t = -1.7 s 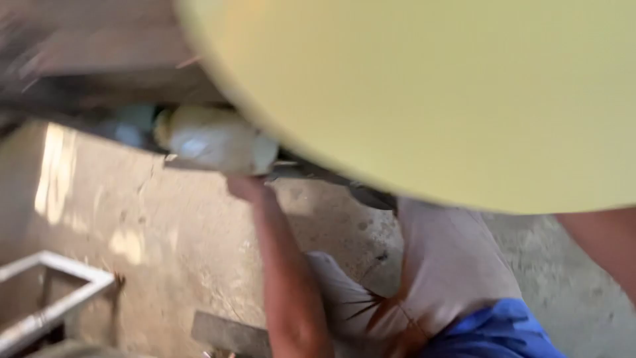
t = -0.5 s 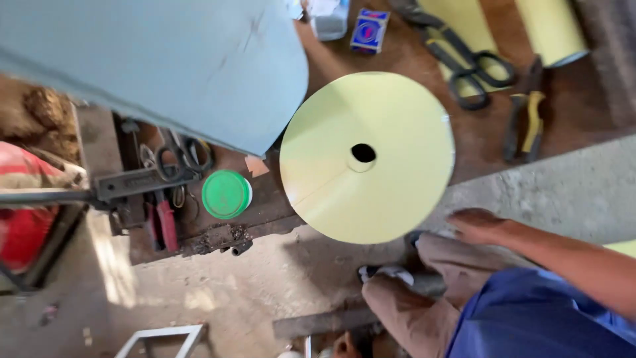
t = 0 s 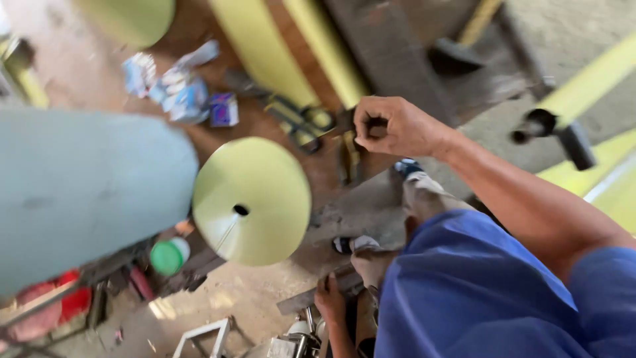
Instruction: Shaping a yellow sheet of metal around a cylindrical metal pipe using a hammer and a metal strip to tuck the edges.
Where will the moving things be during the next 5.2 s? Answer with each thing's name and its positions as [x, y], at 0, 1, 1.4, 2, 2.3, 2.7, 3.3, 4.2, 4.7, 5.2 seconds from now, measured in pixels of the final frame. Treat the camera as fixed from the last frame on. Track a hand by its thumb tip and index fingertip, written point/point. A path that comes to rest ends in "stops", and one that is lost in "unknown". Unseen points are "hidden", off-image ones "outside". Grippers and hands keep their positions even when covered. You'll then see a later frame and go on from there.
yellow sheet-metal tube: [596, 80] [596, 80] [591, 78] [608, 92] [608, 51] [601, 47] [625, 30] [591, 32] [601, 30] [615, 22]
long steel pipe: [527, 131] [527, 131] [534, 128] [556, 142] [537, 97] [521, 94] [523, 88] [473, 89] outside outside
left hand: [333, 274]/[329, 274] [489, 149]/[478, 165] [602, 161]/[601, 178] [618, 74]/[593, 89] [611, 38]/[587, 55] [607, 34]/[586, 48] [629, 21]/[611, 32] [603, 24]/[581, 35] [587, 37]/[558, 50] [584, 39]/[557, 54]
right hand: [364, 131]/[368, 124] outside outside/[635, 23] outside outside/[618, 32] outside/[605, 42] outside outside outside/[612, 20] outside

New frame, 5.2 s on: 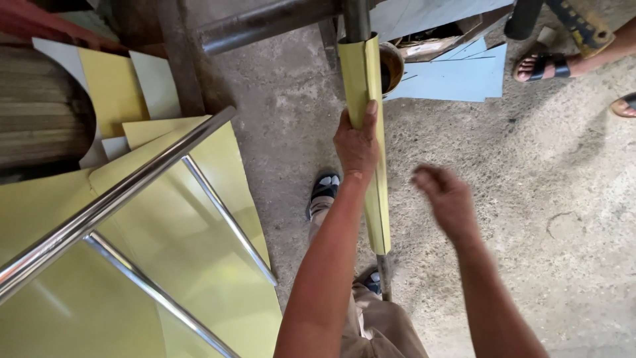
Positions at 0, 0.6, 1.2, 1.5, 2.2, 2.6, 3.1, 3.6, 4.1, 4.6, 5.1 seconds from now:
yellow sheet-metal tube: [377, 164] [376, 175] [372, 179] [377, 178] [366, 166] [365, 160] [370, 161] [374, 166] [373, 168] [372, 171] [369, 179]
flat metal strip with black handle: [525, 16] [572, 46] [520, 175] [506, 182] [385, 187] [381, 181] [385, 175] [395, 213] [400, 180] [386, 211] [389, 239]
left hand: [373, 105]/[364, 107] [371, 107]/[361, 117] [355, 111]/[360, 112] [361, 113]/[360, 115] [339, 105]/[365, 102] [352, 147]/[390, 160] [345, 144]/[369, 153] [352, 142]/[388, 156] [347, 142]/[384, 151] [349, 141]/[385, 160] [342, 145]/[381, 160]
right hand: [413, 181]/[411, 174] [583, 38]/[553, 68] [473, 241]/[477, 249] [462, 248]/[466, 258] [388, 241]/[392, 251] [378, 238]/[383, 246] [382, 230]/[387, 240] [400, 240]/[399, 254] [397, 232]/[400, 247] [395, 259]/[399, 267] [387, 275]/[394, 284]

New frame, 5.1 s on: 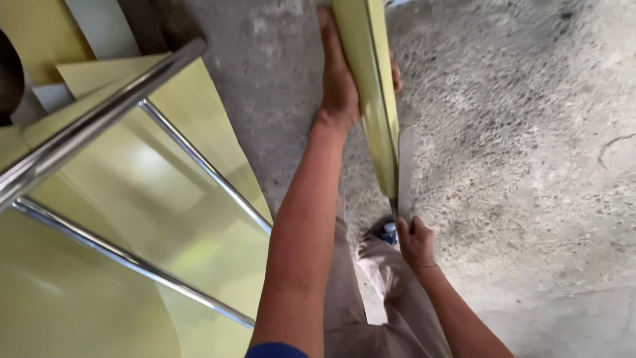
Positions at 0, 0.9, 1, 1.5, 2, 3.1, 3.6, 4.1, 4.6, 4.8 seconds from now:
yellow sheet-metal tube: [373, 85] [372, 36] [372, 41] [382, 22] hidden outside outside outside outside outside
long steel pipe: [394, 209] [394, 209] [394, 209] outside [402, 219] [423, 75] outside stops
flat metal strip with black handle: [405, 179] outside outside hidden hidden hidden hidden hidden hidden hidden
left hand: [325, 26]/[391, 53] outside outside outside unknown
right hand: [404, 223]/[412, 233] outside outside [501, 85]/[518, 54] [385, 261]/[386, 232] [416, 133]/[439, 131] outside outside outside/[269, 22] outside

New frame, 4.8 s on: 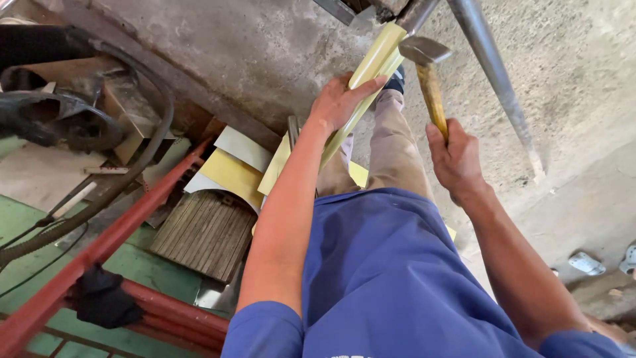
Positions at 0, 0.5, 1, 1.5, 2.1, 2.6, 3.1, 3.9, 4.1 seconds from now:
yellow sheet-metal tube: [342, 129] [337, 136] [340, 130] [335, 134] [338, 137] [320, 144] [323, 141] [328, 139] [325, 143]
yellow-handled hammer: [437, 111] [442, 105] [453, 99] [440, 94] [435, 91] [435, 97] [440, 113] [465, 97] [446, 98]
left hand: [383, 82]/[367, 79] [383, 79]/[364, 81] [382, 81]/[364, 81] [381, 79]/[362, 77] [383, 77]/[364, 75] [391, 91]/[354, 85] [378, 94]/[355, 82] [379, 90]/[355, 75] [378, 95]/[348, 81]
right hand: [432, 127]/[438, 138] [432, 120]/[444, 134] [443, 115]/[450, 130] [438, 115]/[451, 127] [436, 111]/[452, 124] [432, 110]/[451, 122] [451, 117]/[469, 124] [455, 104]/[470, 110] [449, 95]/[467, 99]

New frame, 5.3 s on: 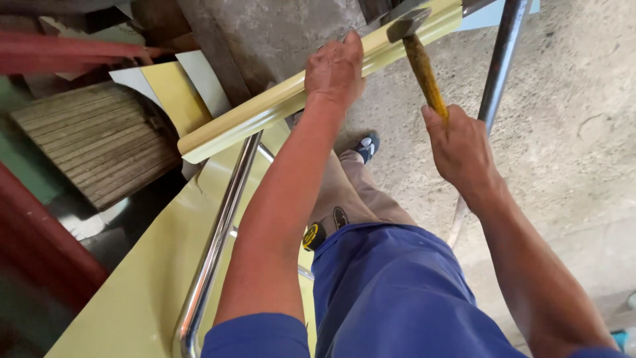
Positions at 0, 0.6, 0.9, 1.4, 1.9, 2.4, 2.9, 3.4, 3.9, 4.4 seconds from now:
yellow sheet-metal tube: [303, 89] [302, 90] [311, 83] [303, 92] [329, 81] [323, 79] stops
yellow-handled hammer: [429, 85] [414, 99] [417, 88] [429, 95] [410, 101] [392, 103] [418, 105] [430, 102] [452, 83] [474, 73]
left hand: [354, 76]/[348, 47] [360, 73]/[350, 46] [361, 86]/[338, 52] [356, 82]/[337, 53] [349, 90]/[327, 60] [321, 93]/[314, 67] [323, 96]/[314, 69] [320, 105]/[312, 74] stops
right hand: [432, 111]/[443, 131] [417, 115]/[432, 131] [413, 116]/[430, 129] [405, 124]/[421, 138] [402, 125]/[421, 135] [400, 125]/[416, 139] [403, 128]/[420, 143] [417, 122]/[436, 138] [436, 110]/[450, 128] [469, 88]/[474, 114]

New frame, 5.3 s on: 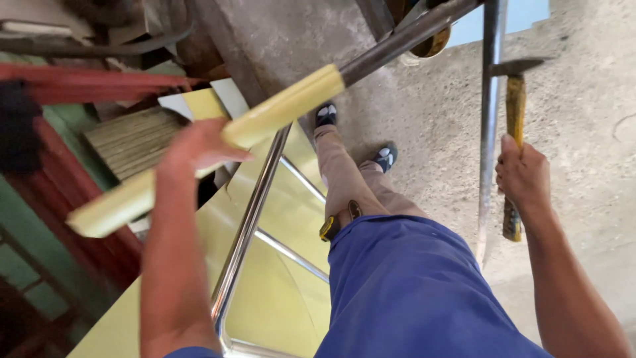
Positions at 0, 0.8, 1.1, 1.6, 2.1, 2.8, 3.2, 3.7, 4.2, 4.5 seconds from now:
yellow sheet-metal tube: [214, 147] [166, 141] [201, 130] [337, 84] stops
yellow-handled hammer: [515, 134] [495, 182] [488, 178] [455, 109] [451, 100] [486, 79] [500, 67] [461, 81] [482, 71] [469, 84]
left hand: [254, 159]/[226, 122] [172, 122]/[183, 124] [191, 110]/[197, 117] [302, 89]/[317, 99] [358, 97]/[325, 65] [351, 101]/[326, 81] stops
right hand: [505, 137]/[500, 162] [485, 186]/[485, 207] [476, 179]/[476, 200] [447, 119]/[457, 135] [440, 108]/[453, 123] [463, 88]/[470, 107] [470, 81]/[473, 99] [463, 78]/[463, 98] [454, 93]/[461, 110] [446, 96]/[456, 113]

